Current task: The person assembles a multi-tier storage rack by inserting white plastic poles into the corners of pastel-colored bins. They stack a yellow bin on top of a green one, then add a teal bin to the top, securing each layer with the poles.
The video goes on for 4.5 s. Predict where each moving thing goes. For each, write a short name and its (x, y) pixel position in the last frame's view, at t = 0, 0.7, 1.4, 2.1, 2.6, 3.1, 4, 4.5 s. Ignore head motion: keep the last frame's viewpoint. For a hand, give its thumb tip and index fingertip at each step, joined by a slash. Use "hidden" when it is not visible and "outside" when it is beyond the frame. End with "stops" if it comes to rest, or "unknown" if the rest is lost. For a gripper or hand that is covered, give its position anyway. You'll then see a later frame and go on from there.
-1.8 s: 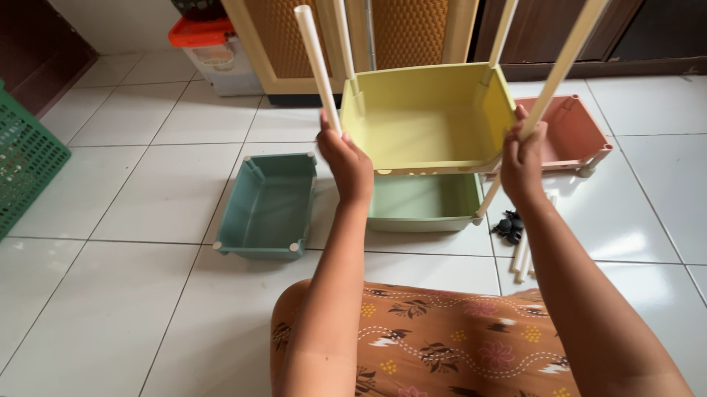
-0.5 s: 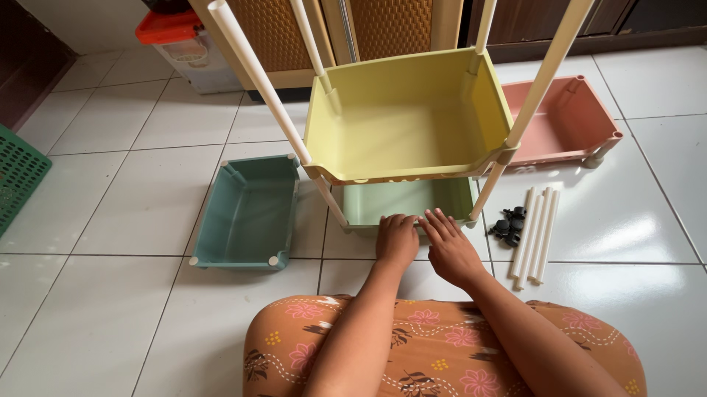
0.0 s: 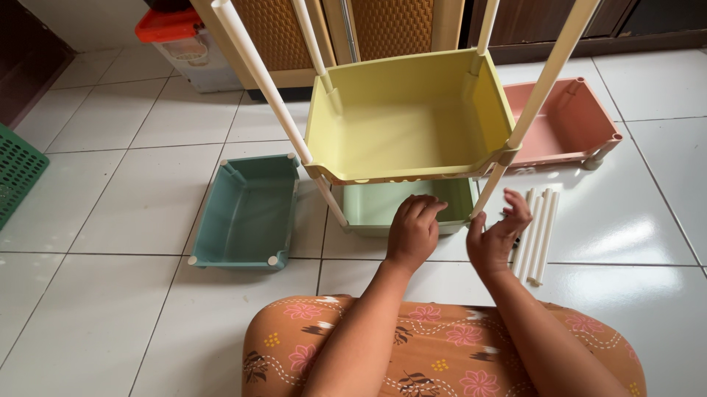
yellow and green bin rack with white poles: (407, 143) (407, 145) (393, 151) stops
pink plastic bin: (558, 125) (558, 125) (558, 125) (558, 125) (558, 125) (569, 119) (692, 124) (579, 131)
left hand: (430, 216)/(442, 206) (426, 216)/(437, 207) (405, 224)/(413, 213) (492, 229)/(504, 220) (503, 185)/(491, 156) (512, 167)/(506, 162) (564, 177)/(555, 169) (521, 179)/(518, 174)
right hand: (482, 215)/(503, 196) (474, 212)/(479, 205) (459, 225)/(464, 217) (497, 216)/(506, 187) (577, 204)/(607, 176) (590, 199)/(618, 188) (600, 204)/(617, 191) (562, 210)/(575, 206)

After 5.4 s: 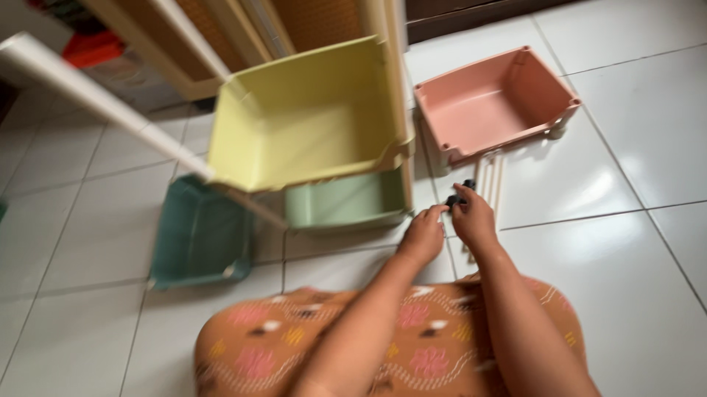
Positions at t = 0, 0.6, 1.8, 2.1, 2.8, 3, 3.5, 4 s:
yellow and green bin rack with white poles: (315, 141) (315, 141) (315, 141) (315, 141) (263, 225) (241, 262) (191, 320) (191, 320)
teal plastic bin: (204, 234) (153, 238) outside outside outside outside (78, 50) (85, 60)
left hand: (439, 223)/(446, 208) (211, 250)/(207, 244) (41, 229)/(19, 236) outside outside outside outside (13, 168)/outside
right hand: (457, 205)/(456, 185) (292, 265)/(279, 255) (257, 192)/(228, 178) (377, 37)/outside outside/(391, 33) (395, 18)/(383, 53) (383, 9)/outside (138, 265)/(13, 219)

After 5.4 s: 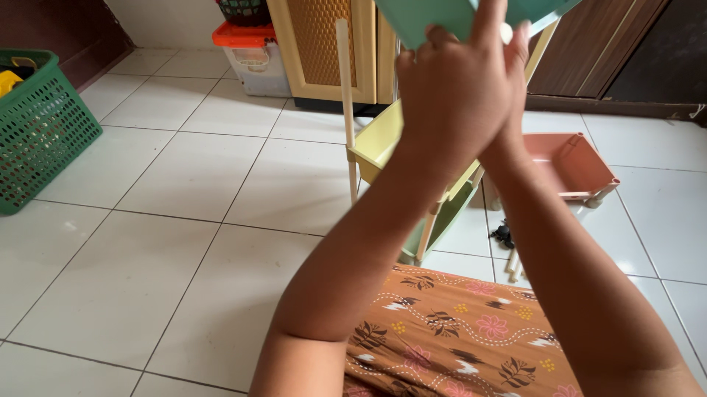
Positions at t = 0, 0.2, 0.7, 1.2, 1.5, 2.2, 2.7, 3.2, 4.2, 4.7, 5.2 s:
yellow and green bin rack with white poles: (425, 193) (432, 161) (438, 158) (436, 162) (435, 158) (440, 158) (443, 154) (451, 155) (439, 153) stops
teal plastic bin: (447, 15) (477, 30) (477, 28) (477, 34) (470, 36) (500, 33) (495, 28) (489, 25) (492, 33) stops
left hand: (518, 32)/(487, 5) outside (353, 8)/outside outside (380, 19)/(376, 4) (408, 41)/(397, 14) (411, 16)/(399, 33) outside/(392, 24) (412, 41)/outside (410, 43)/outside (407, 45)/outside
right hand: (509, 37)/(466, 33) (464, 71)/(504, 31) (525, 75)/(553, 22) (530, 66)/(560, 7) (533, 79)/(555, 25) (560, 68)/(593, 10) (561, 77)/(588, 24) (556, 79)/(586, 17) (565, 64)/(595, 22) (562, 65)/(596, 17) (570, 53)/(592, 36)

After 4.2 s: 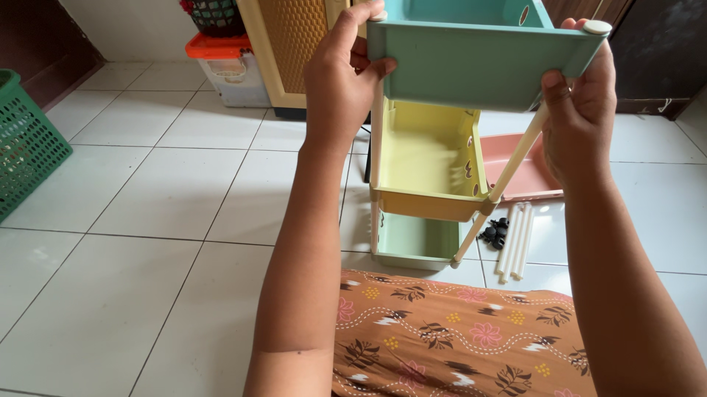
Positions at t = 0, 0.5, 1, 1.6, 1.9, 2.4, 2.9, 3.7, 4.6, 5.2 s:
left hand: (396, 56)/(379, 5) (394, 58)/(379, 11) (392, 59)/(377, 11) (390, 59)/(373, 11) (389, 58)/(372, 10) (392, 61)/(375, 12) (388, 59)/(372, 6) (384, 61)/(369, 10) stops
right hand: (550, 76)/(578, 34) (548, 78)/(579, 29) (555, 66)/(577, 48) (555, 67)/(572, 46) (559, 68)/(580, 46) (556, 69)/(600, 27) (556, 72)/(590, 31) (554, 68)/(588, 35) (555, 69)/(590, 35) (554, 69)/(593, 38)

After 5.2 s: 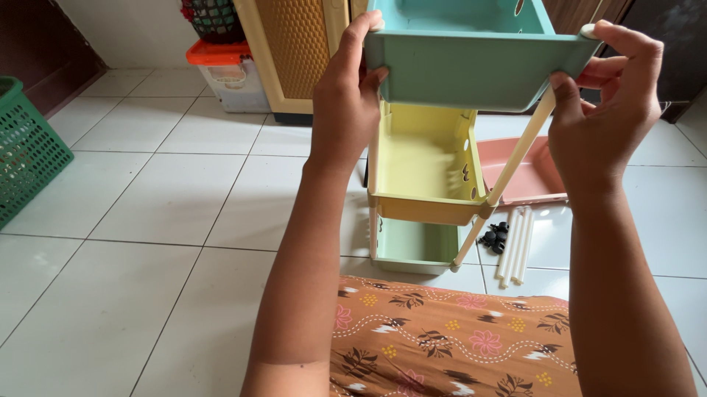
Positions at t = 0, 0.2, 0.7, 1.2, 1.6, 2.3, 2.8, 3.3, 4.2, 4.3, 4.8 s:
yellow and green bin rack with white poles: (425, 172) (427, 171) (430, 172) (428, 173) (428, 173) (432, 177) (416, 199) (411, 183) (405, 182) stops
teal plastic bin: (470, 50) (476, 47) (478, 49) (471, 48) (469, 49) (468, 52) (358, 56) (421, 43) (429, 45) stops
left hand: (384, 68)/(373, 15) (383, 73)/(378, 13) (393, 70)/(376, 15) (391, 76)/(373, 27) (390, 62)/(376, 22) (377, 56)/(362, 14) (448, 66)/(423, 15) (402, 76)/(402, 17) (296, 74)/(269, 21) (297, 75)/(270, 24) (299, 70)/(284, 43)
right hand: (558, 74)/(597, 43) (564, 73)/(604, 40) (568, 73)/(605, 39) (566, 72)/(602, 39) (561, 73)/(604, 40) (554, 76)/(594, 34) (418, 117)/(451, 71) (448, 115)/(474, 78) (517, 84)/(547, 60) (515, 86)/(547, 60) (511, 89)/(546, 66)

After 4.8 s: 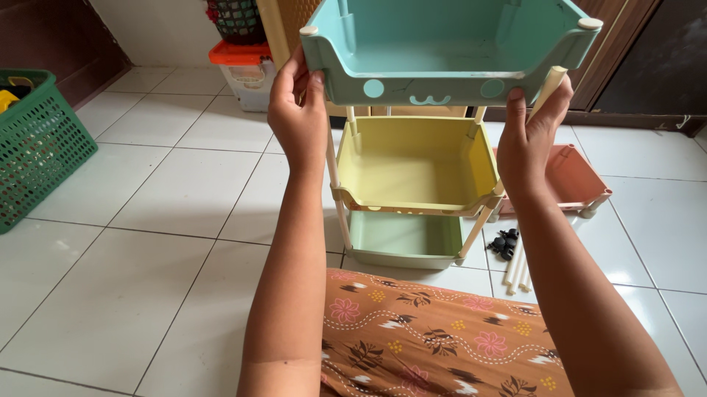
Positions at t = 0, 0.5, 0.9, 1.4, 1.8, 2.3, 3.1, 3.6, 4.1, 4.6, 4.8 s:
teal plastic bin: (439, 49) (436, 48) (437, 46) (435, 45) (436, 46) (436, 47) (438, 46) (437, 47) (437, 49) (430, 50) (418, 54)
left hand: (317, 71)/(304, 47) (319, 62)/(307, 50) (313, 60)/(307, 50) (317, 64)/(287, 31) (319, 70)/(302, 23) (315, 70)/(300, 26) (318, 70)/(302, 25) (317, 71)/(300, 30) (321, 77)/(303, 38) (309, 74)/(298, 32) (297, 73)/(288, 33)
right hand: (518, 92)/(553, 70) (515, 93)/(546, 73) (514, 93)/(544, 74) (511, 92)/(542, 75) (512, 93)/(545, 76) (513, 94)/(546, 76) (513, 94)/(548, 76) (513, 94)/(546, 78) (514, 98)/(546, 79) (516, 101)/(542, 80) (527, 105)/(527, 77)

